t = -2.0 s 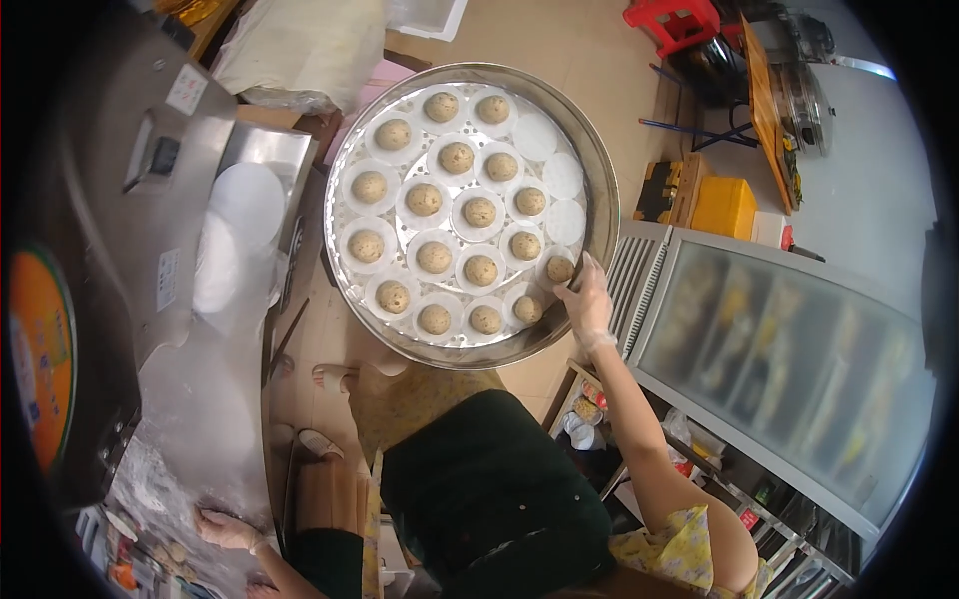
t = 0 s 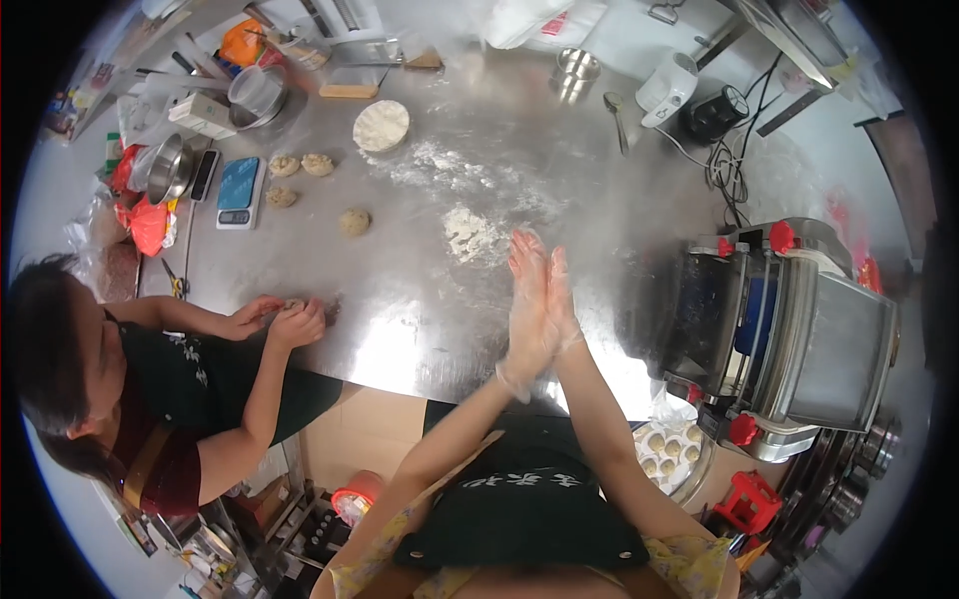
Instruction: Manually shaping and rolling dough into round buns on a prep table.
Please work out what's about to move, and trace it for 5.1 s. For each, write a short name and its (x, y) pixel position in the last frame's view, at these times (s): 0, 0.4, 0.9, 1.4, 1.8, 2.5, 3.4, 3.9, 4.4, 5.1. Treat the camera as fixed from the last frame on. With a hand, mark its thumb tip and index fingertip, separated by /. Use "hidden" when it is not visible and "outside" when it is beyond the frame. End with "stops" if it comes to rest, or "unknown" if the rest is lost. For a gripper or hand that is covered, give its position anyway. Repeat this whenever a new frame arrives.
speckled dough portion: (318, 165) (318, 165) (319, 167) (384, 192) (498, 335) (477, 318) (510, 343) (502, 338) (492, 341) (497, 334)
left hand: (566, 319)/(547, 251) (387, 227)/(349, 221) (341, 171)/(294, 161) (404, 201)/(400, 190) (501, 349)/(488, 307) (475, 334)/(476, 317) (499, 347)/(509, 336) (501, 363)/(505, 343) (504, 354)/(494, 335) (508, 346)/(505, 330)
right hand: (560, 251)/(526, 234) (569, 298)/(550, 284) (573, 355)/(562, 348) (552, 358)/(544, 352) (522, 307)/(528, 297) (482, 295)/(493, 286) (535, 314)/(526, 316) (527, 319)/(531, 311) (488, 294)/(499, 298) (502, 296)/(507, 310)

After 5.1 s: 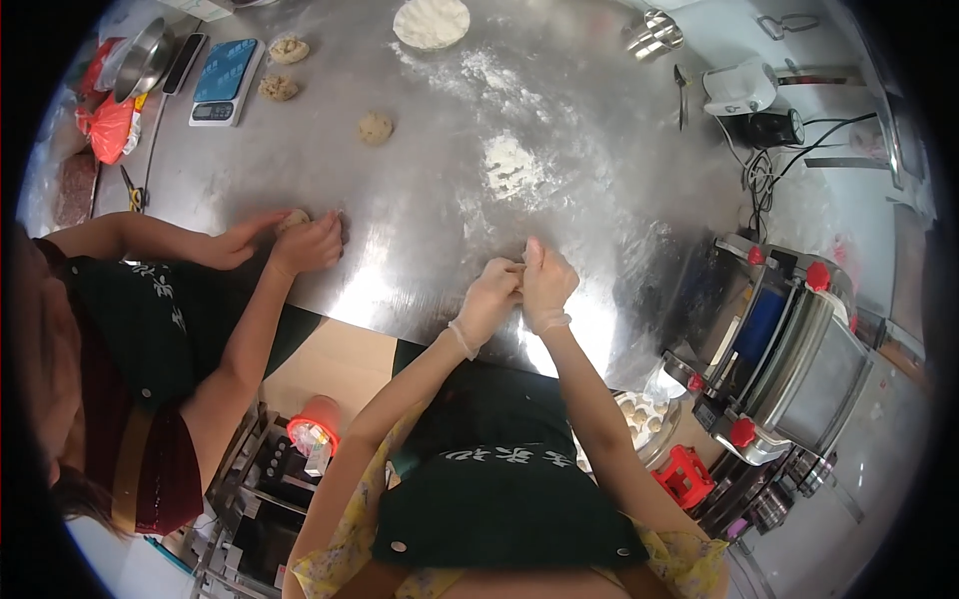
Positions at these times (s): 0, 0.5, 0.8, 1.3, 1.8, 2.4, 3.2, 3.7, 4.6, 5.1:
speckled dough portion: (518, 285) (528, 282) (530, 289) (541, 295) (535, 294) (530, 301) (514, 290) (522, 284) (552, 291) (546, 309)
left hand: (523, 297)/(525, 280) (524, 295)/(524, 283) (526, 308)/(532, 300) (528, 308)/(533, 302) (530, 290)/(542, 285) (513, 311)/(532, 283) (522, 305)/(517, 285) (530, 298)/(532, 282) (544, 308)/(554, 287) (539, 320)/(552, 295)
right hand: (531, 242)/(530, 258) (547, 249)/(545, 259) (540, 262)/(545, 265) (556, 265)/(561, 261) (565, 276)/(553, 276) (549, 277)/(553, 270) (507, 234)/(522, 250) (524, 248)/(530, 261) (576, 267)/(574, 274) (569, 285)/(567, 292)

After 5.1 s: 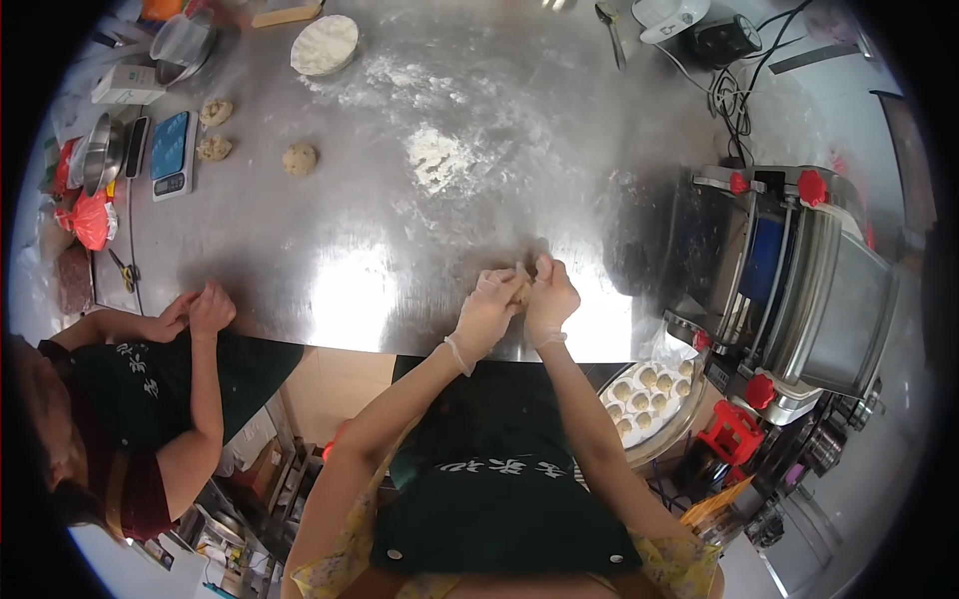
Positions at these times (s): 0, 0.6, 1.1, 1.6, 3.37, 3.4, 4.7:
speckled dough portion: (521, 291) (464, 256) (462, 262) (478, 276) (552, 318) (557, 322) (575, 308)
left hand: (516, 304)/(522, 276) (465, 264)/(465, 236) (468, 279)/(465, 241) (471, 294)/(478, 260) (575, 352)/(553, 248) (583, 357)/(562, 249) (586, 295)/(592, 252)
right hand: (541, 260)/(543, 268) (468, 211)/(474, 217) (480, 220)/(486, 227) (496, 246)/(498, 256) (608, 302)/(533, 262) (614, 297)/(533, 263) (621, 272)/(572, 226)

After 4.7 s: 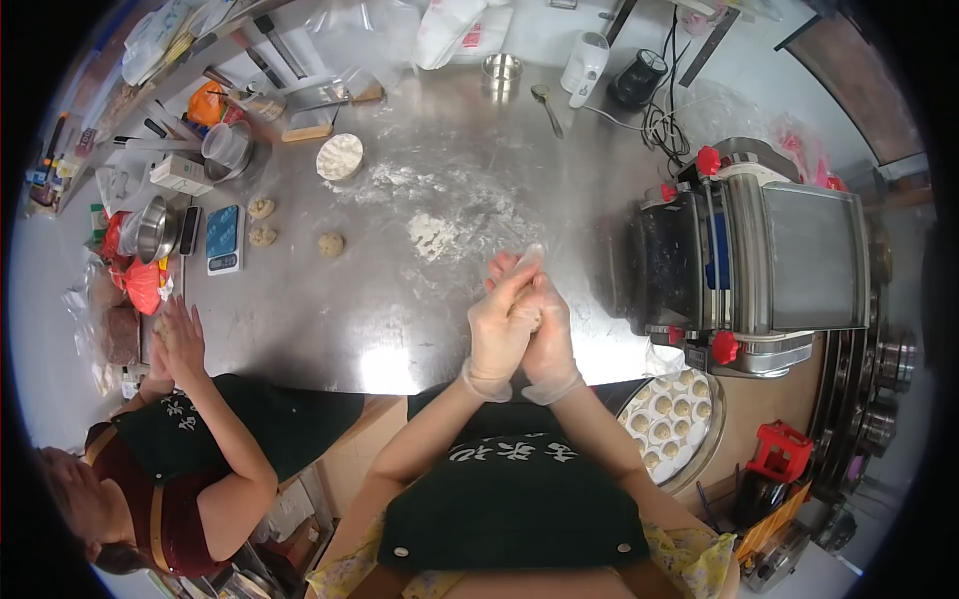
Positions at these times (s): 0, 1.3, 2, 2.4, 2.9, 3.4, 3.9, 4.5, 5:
speckled dough portion: (529, 311) (527, 311) (559, 318) (571, 337) (528, 347) (479, 378) (461, 353) (441, 326) (441, 326)
left hand: (536, 301)/(533, 269) (552, 317)/(538, 267) (566, 315)/(554, 257) (583, 325)/(573, 279) (544, 356)/(538, 298) (478, 366)/(485, 340) (397, 345)/(381, 317) (427, 338)/(421, 298) (443, 331)/(437, 300)
right hand: (551, 274)/(515, 254) (556, 274)/(504, 259) (570, 275)/(525, 271) (570, 289)/(530, 292) (533, 299)/(490, 302) (489, 347)/(458, 341) (438, 321)/(455, 287) (467, 327)/(463, 306) (469, 321)/(466, 292)

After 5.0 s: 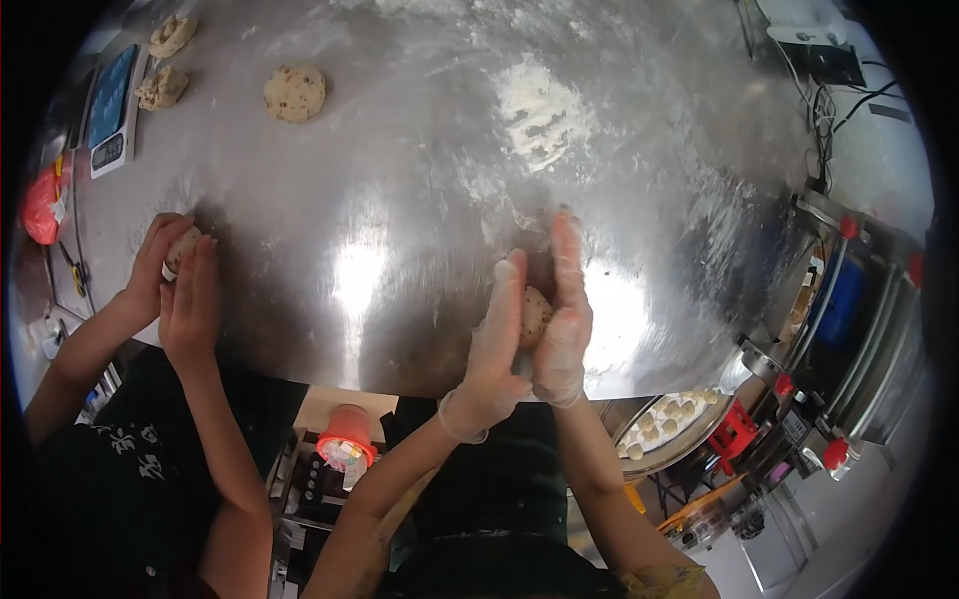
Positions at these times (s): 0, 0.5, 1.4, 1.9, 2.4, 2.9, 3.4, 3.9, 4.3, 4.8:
speckled dough portion: (532, 316) (530, 322) (528, 334) (530, 339) (532, 344) (530, 345) (528, 345) (535, 345) (533, 340) (565, 369)
left hand: (548, 342)/(518, 247) (553, 331)/(524, 213) (532, 347)/(505, 253) unknown
right hand: (611, 341)/(579, 247) (565, 321)/(553, 225) (563, 340)/(550, 249) (570, 375)/(553, 262) (580, 346)/(557, 246) (536, 344)/(534, 281) (558, 348)/(550, 269) (604, 336)/(574, 258) (523, 364)/(557, 315) (543, 389)/(577, 352)

